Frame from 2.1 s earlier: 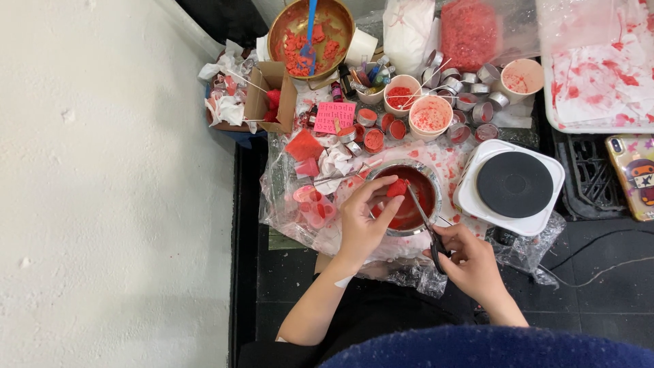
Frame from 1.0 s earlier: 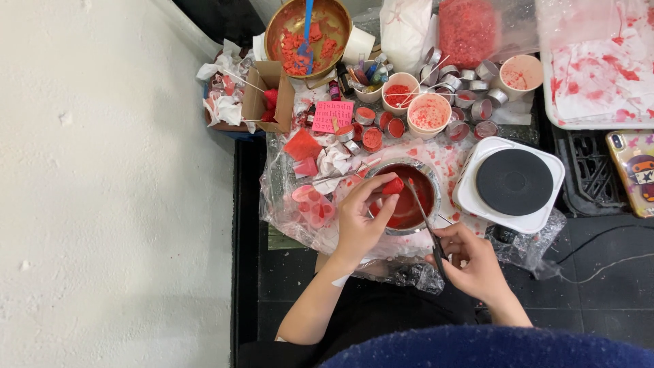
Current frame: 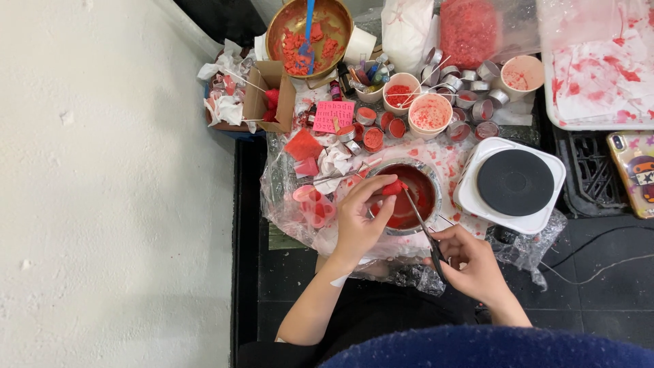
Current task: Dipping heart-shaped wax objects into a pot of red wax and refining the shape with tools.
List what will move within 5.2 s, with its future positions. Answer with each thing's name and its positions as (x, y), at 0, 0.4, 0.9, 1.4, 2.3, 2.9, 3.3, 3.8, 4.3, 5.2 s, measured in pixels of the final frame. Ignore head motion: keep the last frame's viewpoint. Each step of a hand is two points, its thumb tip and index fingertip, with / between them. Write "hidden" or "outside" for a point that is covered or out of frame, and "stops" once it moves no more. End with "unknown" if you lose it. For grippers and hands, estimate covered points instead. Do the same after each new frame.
left hand: (392, 198)/(392, 177) (396, 198)/(392, 176) (396, 202)/(394, 184) (394, 202)/(393, 185) (396, 203)/(394, 186) (396, 203)/(393, 183) (387, 196)/(391, 184) (388, 198)/(380, 186) (384, 195)/(377, 190) (389, 190)/(388, 176)

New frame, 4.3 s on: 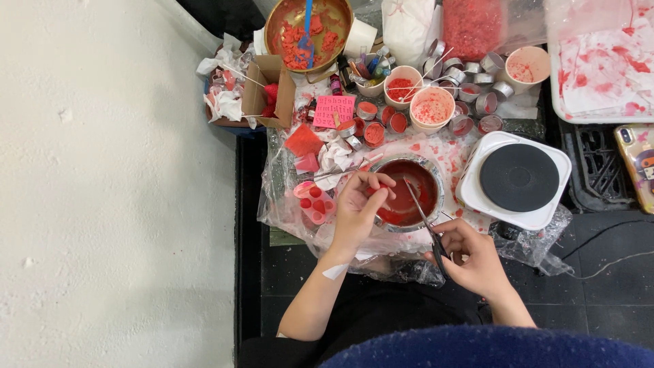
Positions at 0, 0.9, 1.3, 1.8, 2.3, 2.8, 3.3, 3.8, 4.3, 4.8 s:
black-handled scissors: (430, 230) (427, 226) (428, 227) (430, 226) (436, 225) (438, 225) (437, 221) (440, 211) stops
red wax heart: (384, 183) (390, 181) (390, 181) (387, 183) (390, 189) (386, 190) (356, 186) (320, 202) (314, 217) (314, 217)
left hand: (383, 193)/(376, 189) (388, 189)/(387, 174) (389, 190)/(387, 176) (387, 192)/(388, 175) (395, 203)/(388, 176) (391, 199)/(395, 186) (362, 191)/(368, 179) (328, 210)/(321, 193) (324, 219)/(312, 211) (331, 224)/(313, 210)
right hand: (428, 253)/(436, 233) (429, 249)/(436, 224) (434, 248)/(436, 224) (428, 250)/(436, 225) (434, 249)/(442, 223) (439, 249)/(446, 222) (442, 249)/(447, 221) (441, 237)/(448, 205) stops

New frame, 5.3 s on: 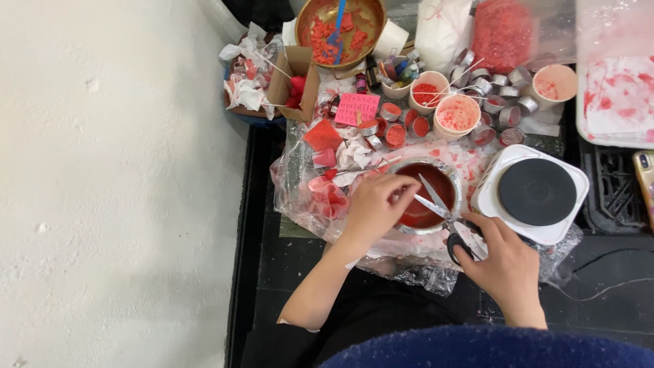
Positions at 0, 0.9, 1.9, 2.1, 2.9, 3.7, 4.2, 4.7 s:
black-handled scissors: (451, 220) (418, 135) (399, 152) stops
red wax heart: (326, 210) (326, 210) (326, 210) (326, 210) (324, 209) (393, 185) stops
thin metal needle tool: (357, 171) (357, 171) (357, 171) (347, 170) (368, 150) (472, 210) (455, 214) (469, 220)
left hand: (417, 191)/(414, 186) (359, 210)/(353, 189) (310, 216)/(300, 207) (319, 222)/(318, 208) (328, 214)/(316, 205) (380, 184)/(396, 183) (397, 195)/(406, 183) (385, 184)/(400, 178)
right hand: (455, 246)/(465, 217) (438, 149)/(430, 124) (364, 162)/(365, 164) (360, 159)/(360, 160) (374, 148)/(376, 143) (496, 220)/(494, 212) (471, 222)/(473, 215) (487, 228)/(487, 225)

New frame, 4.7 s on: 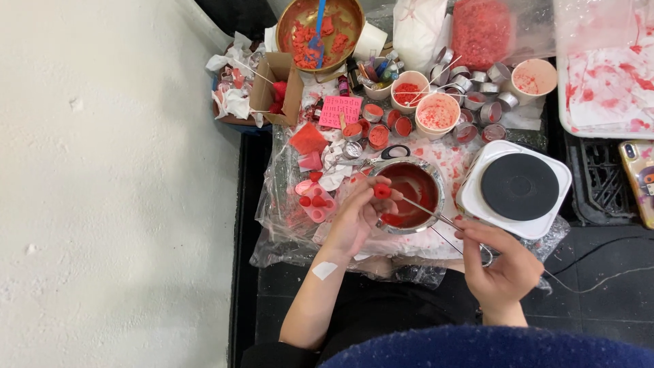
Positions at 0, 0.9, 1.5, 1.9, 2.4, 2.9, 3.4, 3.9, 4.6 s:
red wax heart: (382, 191) (388, 189) (388, 182) (396, 193) (385, 189) (403, 199) (387, 194) stops
thin metal needle tool: (448, 222) (436, 210) (433, 206) (436, 206) (416, 215) (418, 212) (420, 210) (421, 210) hidden
left hand: (369, 189)/(385, 182) (388, 197)/(392, 181) (383, 183)/(395, 175) (397, 199)/(407, 188) (394, 187)/(400, 192) (413, 203)/(422, 200) (401, 189)/(409, 198) (402, 191)/(401, 183) (405, 194)/(409, 184)
right hand: (468, 229)/(468, 226) (447, 216)/(451, 211) (436, 214)/(435, 203) (449, 208)/(435, 215) (421, 217)/(413, 219) (428, 217)/(418, 223) (426, 212)/(422, 204) (413, 220)/(416, 205) (417, 214)/(413, 209)

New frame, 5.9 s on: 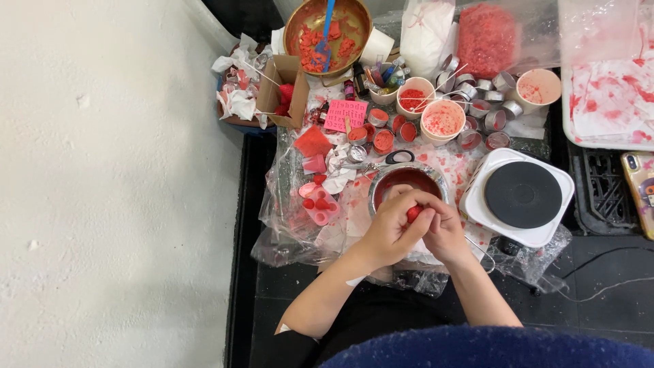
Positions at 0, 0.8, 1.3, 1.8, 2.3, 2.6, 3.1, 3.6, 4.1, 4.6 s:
red wax heart: (414, 214) (418, 215) (414, 211) (418, 206) (426, 213) (424, 213) (415, 206) (386, 197) (363, 182) (395, 193)
left hand: (429, 213)/(437, 208) (433, 218)/(441, 214) (408, 199)/(425, 218) (424, 210)/(438, 211) (433, 219)/(437, 209) (431, 222)/(438, 213) (419, 213)/(425, 201) (386, 198)/(396, 190) (369, 189)/(372, 172) (402, 205)/(401, 185)
right hand: (435, 220)/(411, 203) (420, 221)/(414, 216) (424, 218)/(429, 237) (425, 218)/(410, 213) (429, 222)/(418, 204) (438, 224)/(418, 214) (427, 218)/(411, 202) (416, 213)/(405, 231) (433, 209)/(428, 185) (464, 218)/(444, 204)

